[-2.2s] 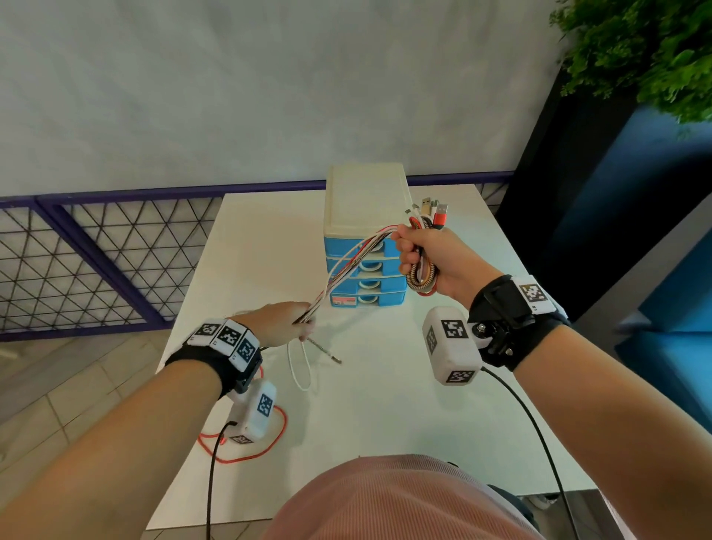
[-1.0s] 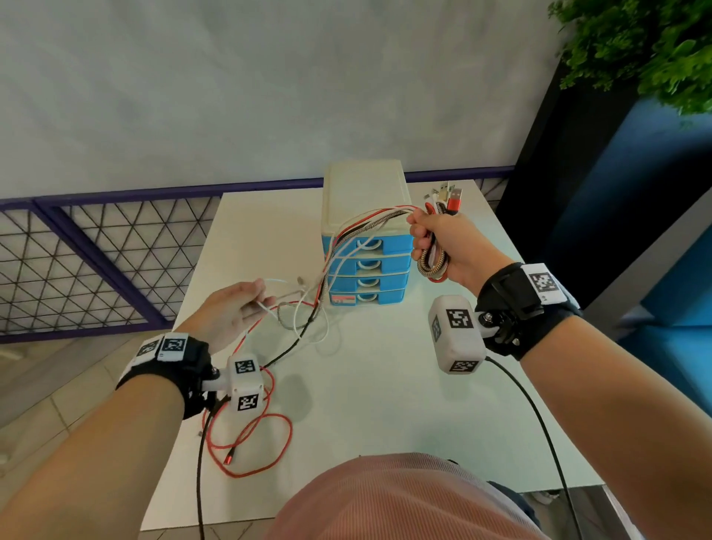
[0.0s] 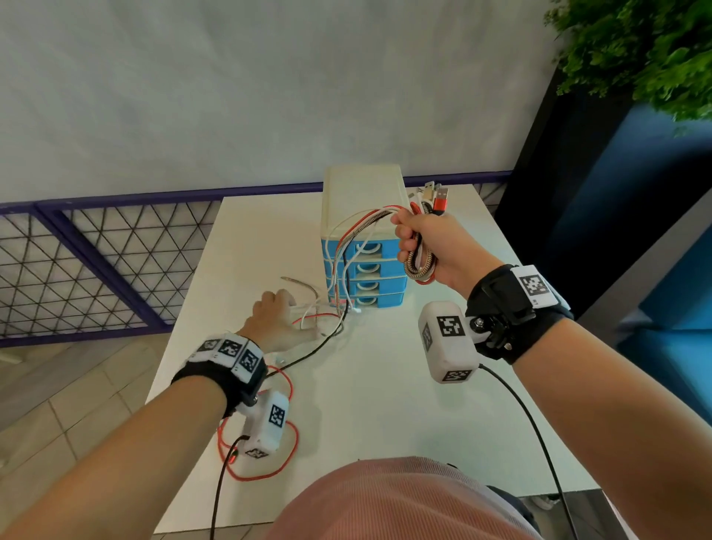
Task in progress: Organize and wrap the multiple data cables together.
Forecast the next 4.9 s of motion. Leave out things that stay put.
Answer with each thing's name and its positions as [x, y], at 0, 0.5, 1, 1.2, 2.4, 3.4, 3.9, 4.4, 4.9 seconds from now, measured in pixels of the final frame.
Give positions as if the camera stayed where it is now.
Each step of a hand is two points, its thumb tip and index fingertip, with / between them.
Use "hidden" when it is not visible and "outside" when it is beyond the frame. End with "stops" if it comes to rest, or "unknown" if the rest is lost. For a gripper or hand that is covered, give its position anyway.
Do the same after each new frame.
bundle of red, white and black data cables: [419, 243] [415, 240] [426, 236] [415, 247] [411, 266] [383, 252] [400, 246] [395, 240] [421, 239]
left hand: [321, 332]/[295, 309] [314, 313]/[320, 321] [281, 330]/[280, 336] [278, 318]/[286, 313] [351, 256]/[346, 288] [377, 286]/[377, 277] [400, 280]/[383, 318] [408, 288]/[398, 302] [366, 282]/[365, 328]
right hand: [397, 213]/[391, 220] [393, 213]/[387, 217] [407, 209]/[401, 213] [391, 222]/[385, 229] [374, 257]/[370, 268] [355, 224]/[351, 259] [375, 214]/[381, 229] [383, 188]/[383, 214] [412, 190]/[420, 210]

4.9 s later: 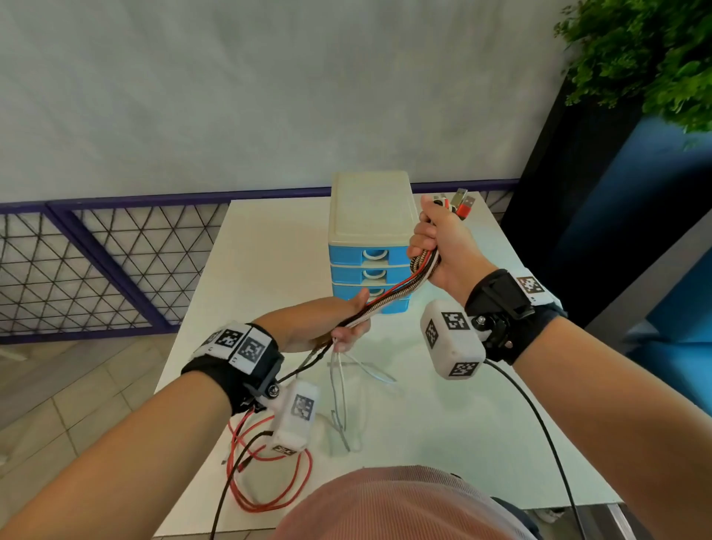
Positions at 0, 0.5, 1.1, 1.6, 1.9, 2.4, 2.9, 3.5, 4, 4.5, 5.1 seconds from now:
bundle of red, white and black data cables: [429, 247] [426, 260] [394, 296] [398, 295] [403, 293] [405, 278] [432, 265] [417, 279] [410, 288] [412, 286] [408, 292]
left hand: [373, 288]/[372, 335] [368, 288]/[356, 305] [375, 281]/[369, 266] [370, 282]/[356, 272] [362, 247]/[348, 296] [353, 255]/[344, 285] [324, 333]/[314, 347] [302, 340]/[299, 339] [357, 250]/[359, 304] [357, 268]/[359, 293] [357, 262]/[351, 287]
right hand: [421, 198]/[428, 218] [400, 222]/[404, 244] [367, 268]/[348, 290] [358, 284]/[361, 288] [364, 288]/[372, 292] [375, 258]/[383, 268] [412, 240]/[420, 253] [386, 261]/[395, 264] [369, 280]/[377, 280] [375, 268]/[378, 275] [372, 264]/[371, 281]

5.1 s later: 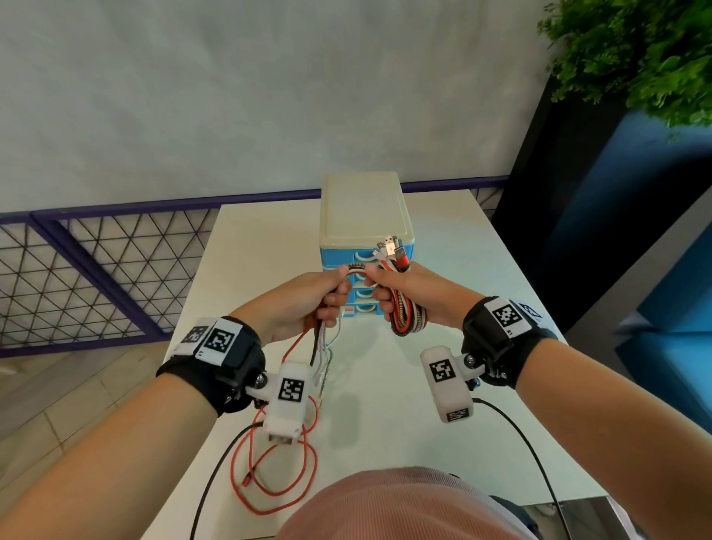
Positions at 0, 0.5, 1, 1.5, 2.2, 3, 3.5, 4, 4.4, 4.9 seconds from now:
bundle of red, white and black data cables: [400, 294] [387, 290] [390, 288] [398, 262] [403, 273] [407, 275] [388, 299] [387, 314] [394, 312] [400, 301]
left hand: [349, 264]/[344, 290] [383, 285]/[376, 294] [392, 277]/[391, 275] [402, 286]/[396, 326] [395, 342]/[376, 361] [356, 297]/[346, 313] [371, 289]/[361, 281] [378, 310]/[357, 252] [311, 217]/[332, 273] [308, 244]/[322, 250]
right hand: [363, 266]/[364, 283] [387, 228]/[360, 273] [359, 256]/[356, 271] [380, 232]/[380, 237] [389, 232]/[405, 250] [384, 258]/[382, 265] [355, 279]/[350, 284] [348, 300]/[344, 308] [360, 306]/[359, 308] [372, 290]/[371, 293]

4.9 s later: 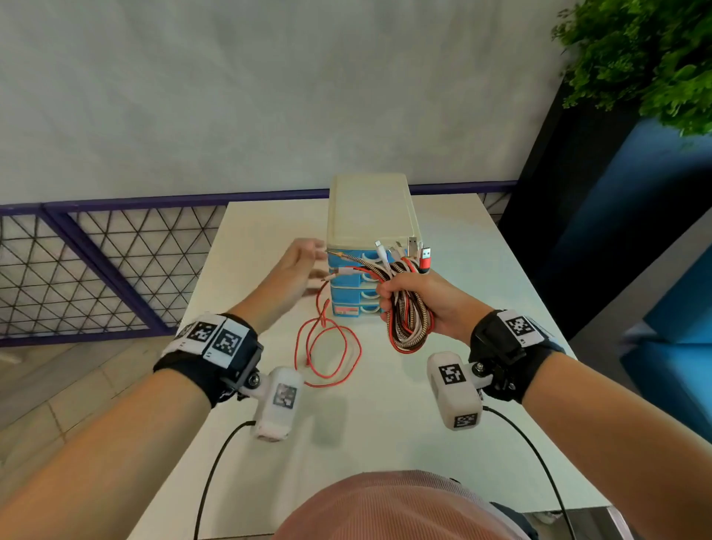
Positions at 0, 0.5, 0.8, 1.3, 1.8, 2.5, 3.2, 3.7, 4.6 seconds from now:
bundle of red, white and black data cables: [406, 303] [397, 306] [399, 312] [403, 308] [399, 316] [415, 295] [411, 294] [418, 266] [418, 255]
left hand: [316, 244]/[329, 250] [355, 272]/[362, 272] [365, 287]/[348, 294] [366, 298]/[378, 245] [365, 298]/[359, 307] [371, 256]/[351, 263] [360, 262]/[346, 276] [398, 311]/[395, 294] [390, 311]/[403, 319]
right hand: [379, 292]/[377, 294] [371, 293]/[364, 291] [369, 302]/[368, 304] [377, 300]/[377, 304] [373, 312]/[372, 309] [387, 291]/[384, 282] [385, 275]/[382, 276] [400, 235]/[400, 245] [406, 224]/[409, 226]

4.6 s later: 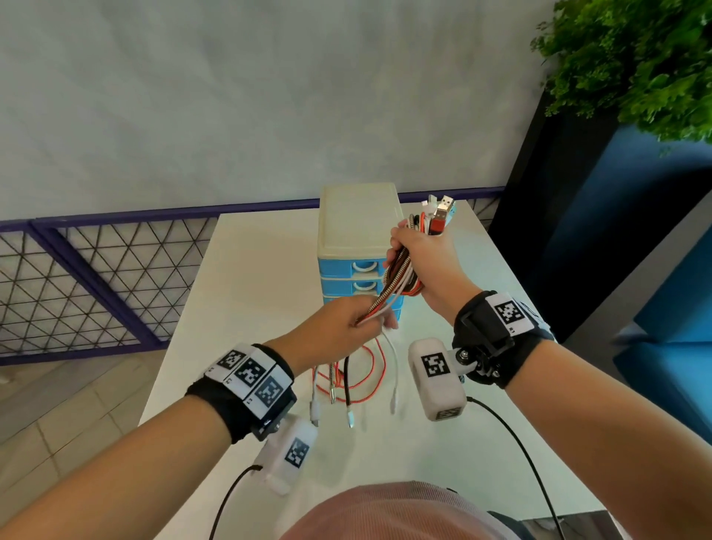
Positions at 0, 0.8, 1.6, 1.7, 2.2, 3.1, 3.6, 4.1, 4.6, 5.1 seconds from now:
bundle of red, white and black data cables: [407, 264] [417, 275] [392, 302] [392, 305] [397, 318] [381, 304] [386, 298] [390, 298] [410, 281] [449, 251]
left hand: [381, 320]/[394, 329] [362, 304]/[344, 322] [380, 314]/[371, 291] [384, 317]/[378, 287] [365, 321]/[345, 333] [351, 269]/[360, 292] [381, 289]/[383, 270] [397, 320]/[398, 291] [370, 289]/[375, 296] [361, 373]/[362, 399]
right hand: [395, 234]/[397, 236] [394, 253]/[395, 257] [360, 286]/[354, 285] [358, 293]/[353, 288] [357, 311]/[353, 308] [359, 270]/[356, 274] [347, 267]/[352, 270] [362, 268]/[356, 270] [394, 259]/[391, 251] [440, 231]/[438, 232]

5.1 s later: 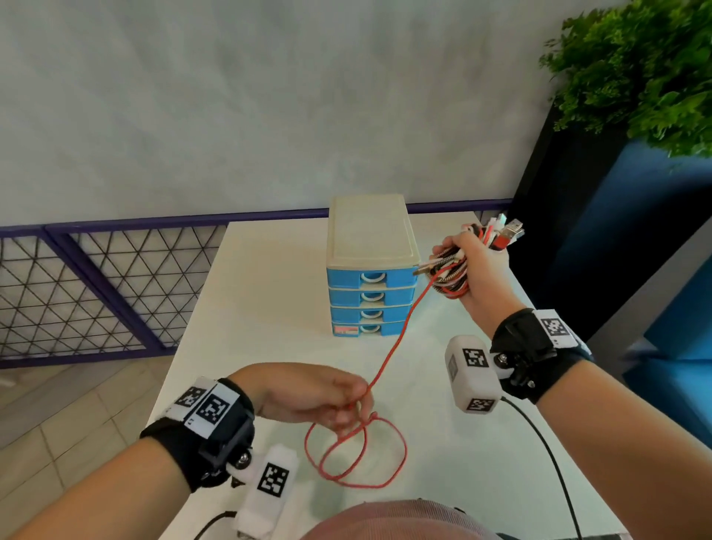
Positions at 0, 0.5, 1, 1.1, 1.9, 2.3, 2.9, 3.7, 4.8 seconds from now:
bundle of red, white and black data cables: [458, 265] [407, 307] [411, 317] [420, 312] [406, 314] [399, 323] [410, 313] [400, 315] [420, 287]
left hand: [369, 386]/[370, 412] [370, 294]/[371, 299] [355, 291]/[333, 310] [340, 291]/[323, 318] [398, 314]/[400, 326] [400, 344]/[394, 361] [392, 323]/[388, 350] [358, 312]/[364, 314] [352, 340]/[355, 357]
right hand: [449, 244]/[447, 245] [383, 294]/[377, 272] [388, 312]/[382, 294] [400, 306]/[396, 290] [376, 279]/[369, 293] [376, 313]/[369, 294] [384, 303]/[387, 297] [368, 314]/[366, 282] [400, 274]/[397, 275]

